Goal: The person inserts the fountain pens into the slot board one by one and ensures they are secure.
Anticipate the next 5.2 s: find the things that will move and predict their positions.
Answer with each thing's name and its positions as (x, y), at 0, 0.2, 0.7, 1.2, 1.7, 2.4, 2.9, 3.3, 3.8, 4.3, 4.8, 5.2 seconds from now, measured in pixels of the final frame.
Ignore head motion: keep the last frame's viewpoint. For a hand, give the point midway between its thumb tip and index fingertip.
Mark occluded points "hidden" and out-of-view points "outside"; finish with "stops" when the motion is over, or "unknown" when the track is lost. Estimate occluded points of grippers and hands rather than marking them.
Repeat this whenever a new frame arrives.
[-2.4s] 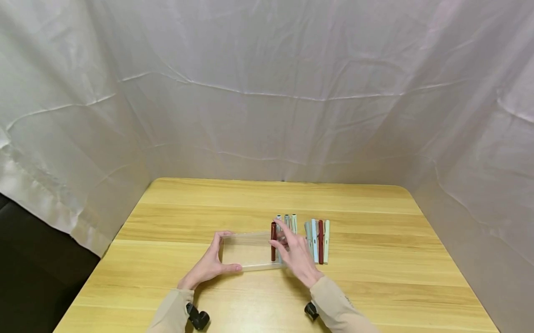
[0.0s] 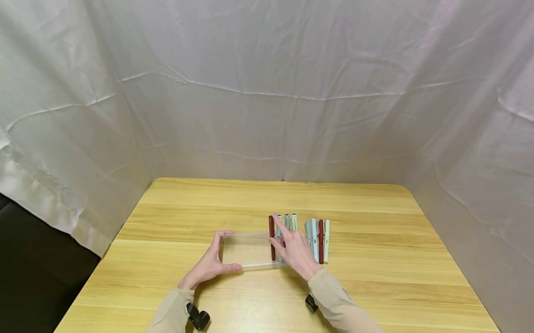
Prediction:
right hand: (273, 227) (274, 228) (289, 226) (309, 221) (325, 220) (331, 223) (330, 227) stops

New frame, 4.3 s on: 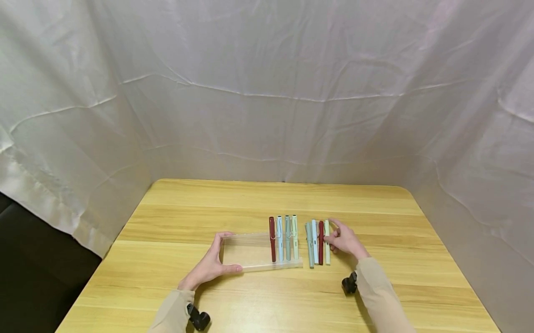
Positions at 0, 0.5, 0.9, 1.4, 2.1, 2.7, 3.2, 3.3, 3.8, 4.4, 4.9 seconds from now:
pale green fountain pen: (327, 242) (327, 243) (327, 243) (328, 243) (329, 241) (323, 240) (316, 238) (314, 239) (303, 240) (290, 243) (281, 239)
right hand: (328, 228) (327, 228) (327, 228) (328, 228) (329, 225) (324, 224) (318, 220) (315, 221) (305, 223) (290, 225) (282, 222)

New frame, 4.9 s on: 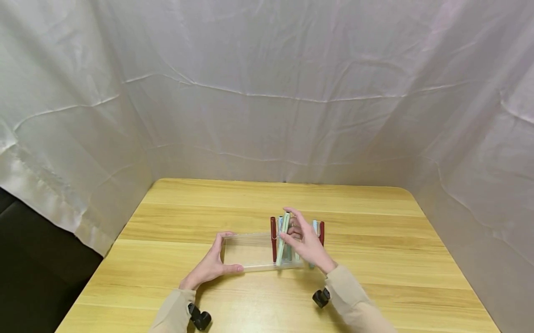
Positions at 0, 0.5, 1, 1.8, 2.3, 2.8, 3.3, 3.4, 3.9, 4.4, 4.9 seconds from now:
pale green fountain pen: (283, 239) (276, 239) (272, 240) (267, 243) stops
right hand: (283, 222) (279, 224) (273, 227) (268, 233) (266, 233) (266, 230) (265, 228) (265, 228) (265, 228) (266, 227) (274, 230)

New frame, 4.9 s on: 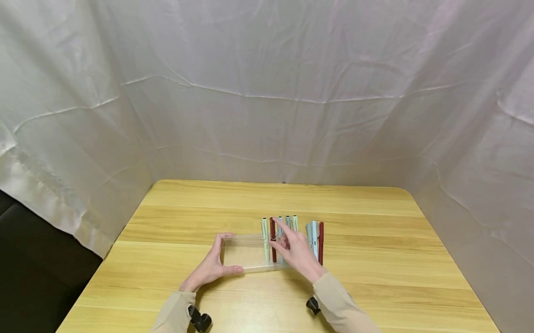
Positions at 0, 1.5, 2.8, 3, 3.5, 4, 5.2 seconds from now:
right hand: (273, 231) (326, 232) stops

